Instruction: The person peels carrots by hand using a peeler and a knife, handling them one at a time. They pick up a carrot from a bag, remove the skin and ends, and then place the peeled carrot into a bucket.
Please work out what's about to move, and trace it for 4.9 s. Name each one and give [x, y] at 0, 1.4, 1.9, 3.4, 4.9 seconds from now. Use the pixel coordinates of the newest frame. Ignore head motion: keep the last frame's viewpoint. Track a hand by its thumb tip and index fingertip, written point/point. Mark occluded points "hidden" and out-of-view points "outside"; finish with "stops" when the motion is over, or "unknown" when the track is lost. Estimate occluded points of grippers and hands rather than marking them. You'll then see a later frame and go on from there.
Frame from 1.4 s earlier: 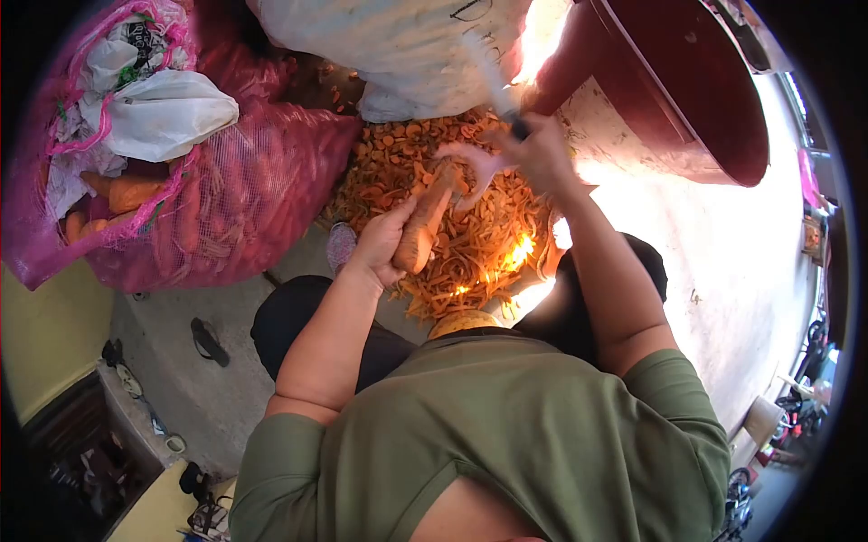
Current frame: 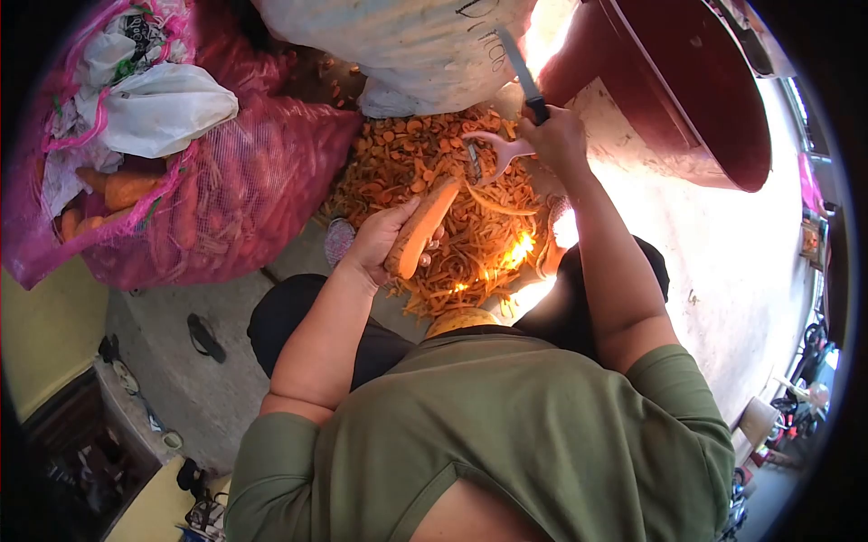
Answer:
large carrot: [423, 226] [423, 233] [422, 241] stops
black-handled knife: [528, 85] [501, 94] [512, 93] [424, 168] [499, 108]
pink Y-shaped peeler: [498, 152] [476, 170] [486, 169] [448, 249] [483, 177]
left hand: [412, 197]/[441, 209] [418, 202]/[441, 217] [422, 205]/[447, 219] [428, 212]/[448, 231] [428, 211]/[450, 226]
right hand: [518, 124]/[526, 126] [499, 139]/[511, 141] [504, 137]/[514, 141] [450, 201]/[461, 193] [504, 139]/[512, 136]

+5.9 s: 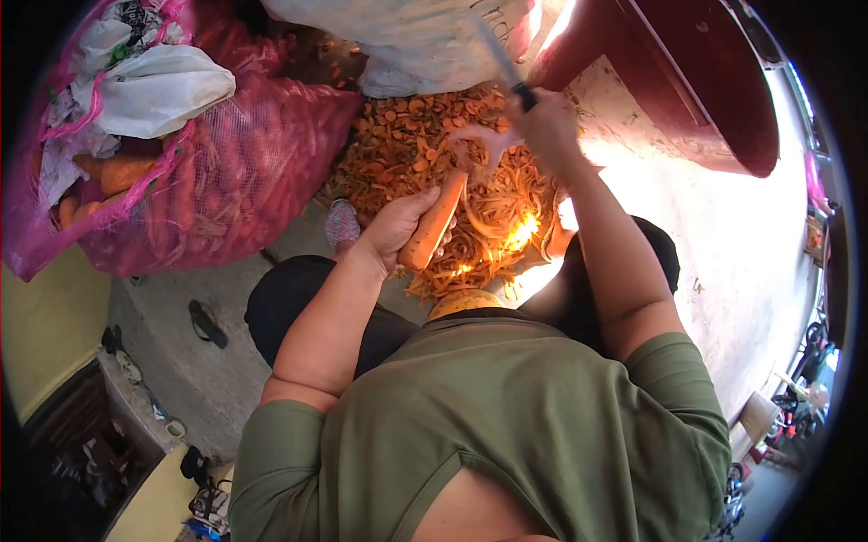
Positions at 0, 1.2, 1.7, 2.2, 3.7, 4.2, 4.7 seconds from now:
black-handled knife: [511, 75] [441, 121] [443, 118] [428, 132] [518, 70] [521, 69] [525, 67]
pink Y-shaped peeler: [490, 142] [451, 214] [452, 211] [448, 223] [493, 136] stops
right hand: [503, 109]/[511, 113] [455, 166]/[463, 159] [456, 164]/[465, 157] [450, 175]/[458, 167] [512, 104]/[523, 107] [520, 103]/[530, 108] [515, 108]/[524, 110]

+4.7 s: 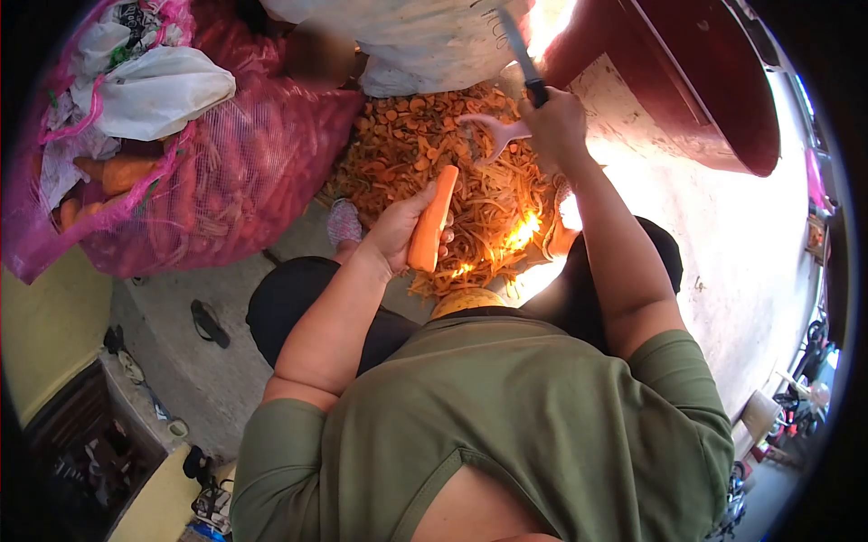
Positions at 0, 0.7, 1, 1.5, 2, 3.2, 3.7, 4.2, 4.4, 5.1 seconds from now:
large carrot: [433, 218] [441, 227] [422, 215] [416, 203] [433, 190] [423, 183] [426, 185] [427, 211] [428, 219] [435, 196]
black-handled knife: [526, 66] [453, 118] [499, 104] [467, 178] [477, 186] [463, 183] [447, 175] [448, 177] [444, 174] [472, 162]
pink Y-shaped peeler: [496, 133] [467, 200] [491, 174] [491, 227] [477, 246] [477, 253] [481, 260] [474, 252] [477, 239] [494, 230]
left hand: [431, 183]/[457, 193] [442, 187]/[462, 206] [436, 188]/[446, 193] [438, 186]/[435, 184] [457, 199]/[446, 184] [443, 187]/[424, 181] [440, 195]/[418, 184] [453, 207]/[454, 200] [453, 225]/[451, 220] [451, 209]/[447, 199]
right hand: [516, 108]/[525, 109] [466, 156]/[473, 151] [499, 134]/[518, 133] [491, 203]/[510, 195] [487, 207]/[495, 198] [470, 189]/[489, 197] [467, 188]/[486, 208] [461, 188]/[481, 199] [468, 185]/[489, 193] [488, 187]/[506, 183]

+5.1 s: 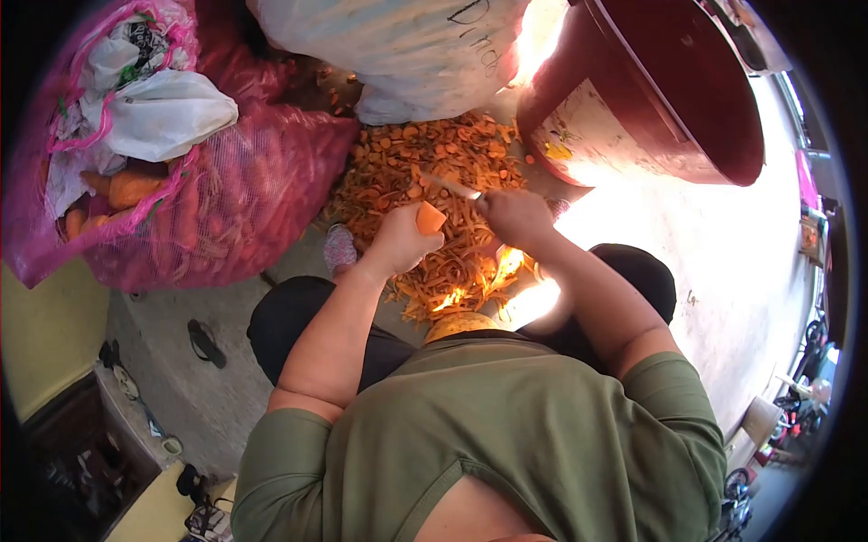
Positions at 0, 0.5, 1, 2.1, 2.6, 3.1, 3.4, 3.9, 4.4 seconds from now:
large carrot: [426, 224] [430, 232] [469, 230] hidden hidden hidden hidden hidden hidden
short carrot piece: hidden hidden hidden hidden hidden hidden hidden [394, 180] [429, 211]
black-handled knife: [461, 190] [473, 174] [510, 189] [522, 172] [514, 186] [492, 189] [487, 185] [483, 175] [463, 149]
pink Y-shaped peeler: [481, 255] [493, 249] [531, 265] [531, 245] [540, 257] [519, 243] [513, 235] [507, 242] [482, 245]
left hand: [441, 236]/[437, 226] [453, 219]/[451, 206] [469, 183]/[491, 193] unknown
right hand: [476, 214]/[494, 210] [488, 190]/[511, 208] [526, 215]/[539, 215] [541, 197]/[545, 197] [534, 202]/[552, 211] [514, 200]/[537, 211] [508, 196]/[528, 201] [502, 190]/[522, 200] [482, 186]/[505, 191]

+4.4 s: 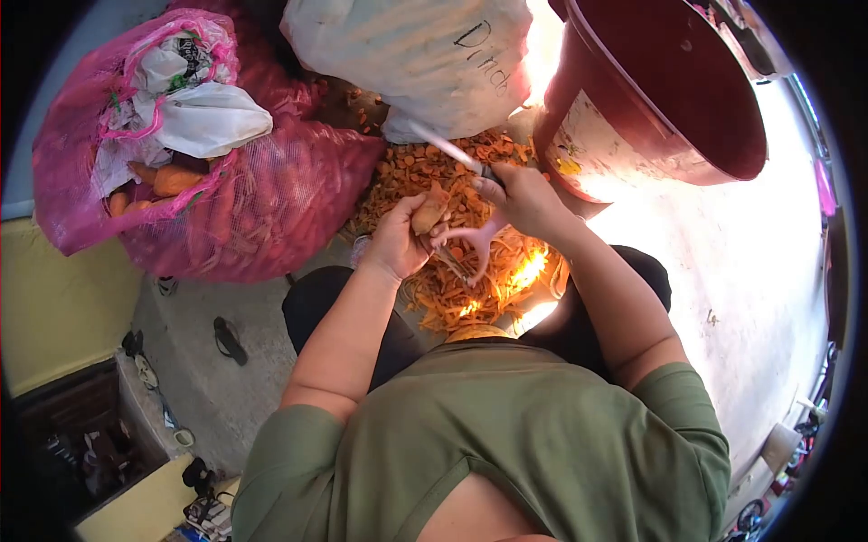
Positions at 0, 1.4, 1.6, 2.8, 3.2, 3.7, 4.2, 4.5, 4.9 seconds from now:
short carrot piece: [430, 210] [439, 227] [440, 223] [445, 216] [447, 211] [439, 213] [440, 217] [441, 223] [438, 214]
black-handled knife: [458, 154] [471, 120] [476, 118] [482, 128] [474, 126] [498, 114] [471, 132] [461, 141] [482, 126]
pink Y-shaped peeler: [476, 240] [467, 189] [472, 190] [479, 194] [481, 200] [492, 183] [477, 203] [473, 215] [482, 195]
left hand: [420, 194]/[443, 196] [436, 202]/[452, 213] [435, 201]/[450, 208] [438, 201]/[453, 199] [444, 227]/[452, 198] [443, 231]/[442, 203] [448, 243]/[449, 203] [450, 248]/[453, 207] [442, 231]/[449, 199]
right hand: [474, 186]/[498, 192] [477, 146]/[501, 149] [474, 146]/[497, 154] [483, 153]/[504, 161] [477, 150]/[495, 158] [492, 137]/[509, 147] [472, 156]/[485, 159] [471, 162]/[490, 165] [483, 151]/[502, 155]

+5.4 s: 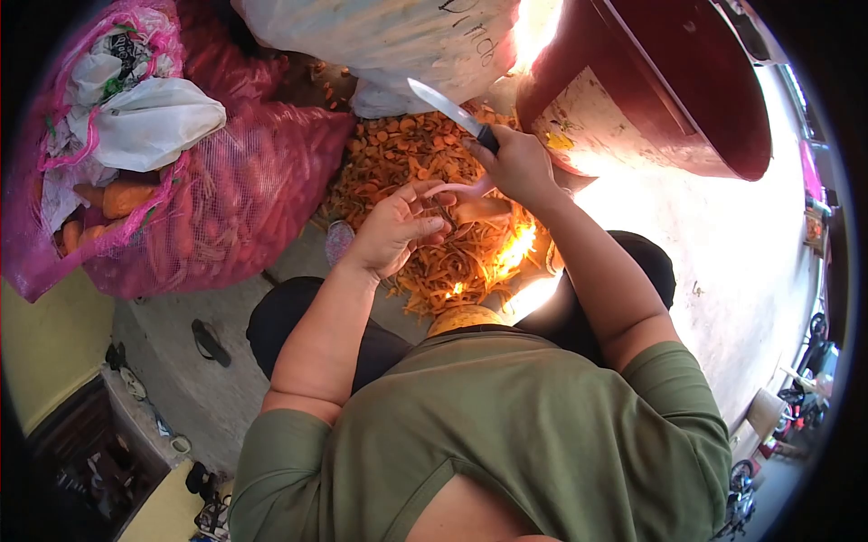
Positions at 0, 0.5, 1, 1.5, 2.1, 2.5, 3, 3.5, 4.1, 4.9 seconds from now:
short carrot piece: [480, 210] hidden hidden hidden [402, 168] [402, 211] [423, 230] [418, 225] [429, 224] [435, 229]
black-handled knife: [461, 118] [491, 128] [520, 197] [511, 196] [440, 148] [474, 114] [460, 95] [448, 104] [460, 99] [447, 115]
pink Y-shaped peeler: [471, 192] [491, 190] hidden hidden [463, 180] [478, 191] [468, 183] [460, 204] [470, 195] [466, 210]
left hand: [441, 219]/[444, 188] [418, 197]/[424, 188] [395, 192]/[406, 186] [401, 187]/[409, 189] [402, 186]/[392, 156] [397, 211]/[406, 185] [422, 259]/[432, 206] [419, 246]/[420, 197] [432, 249]/[437, 199] [439, 255]/[429, 199]
right hand: [467, 144]/[494, 149] [494, 157]/[508, 153] [526, 220]/[531, 215] [508, 210]/[520, 215] [431, 176]/[429, 186] [455, 145]/[463, 163] [459, 131]/[479, 138] [449, 146]/[473, 147] [458, 139]/[483, 141] [453, 156]/[476, 147]

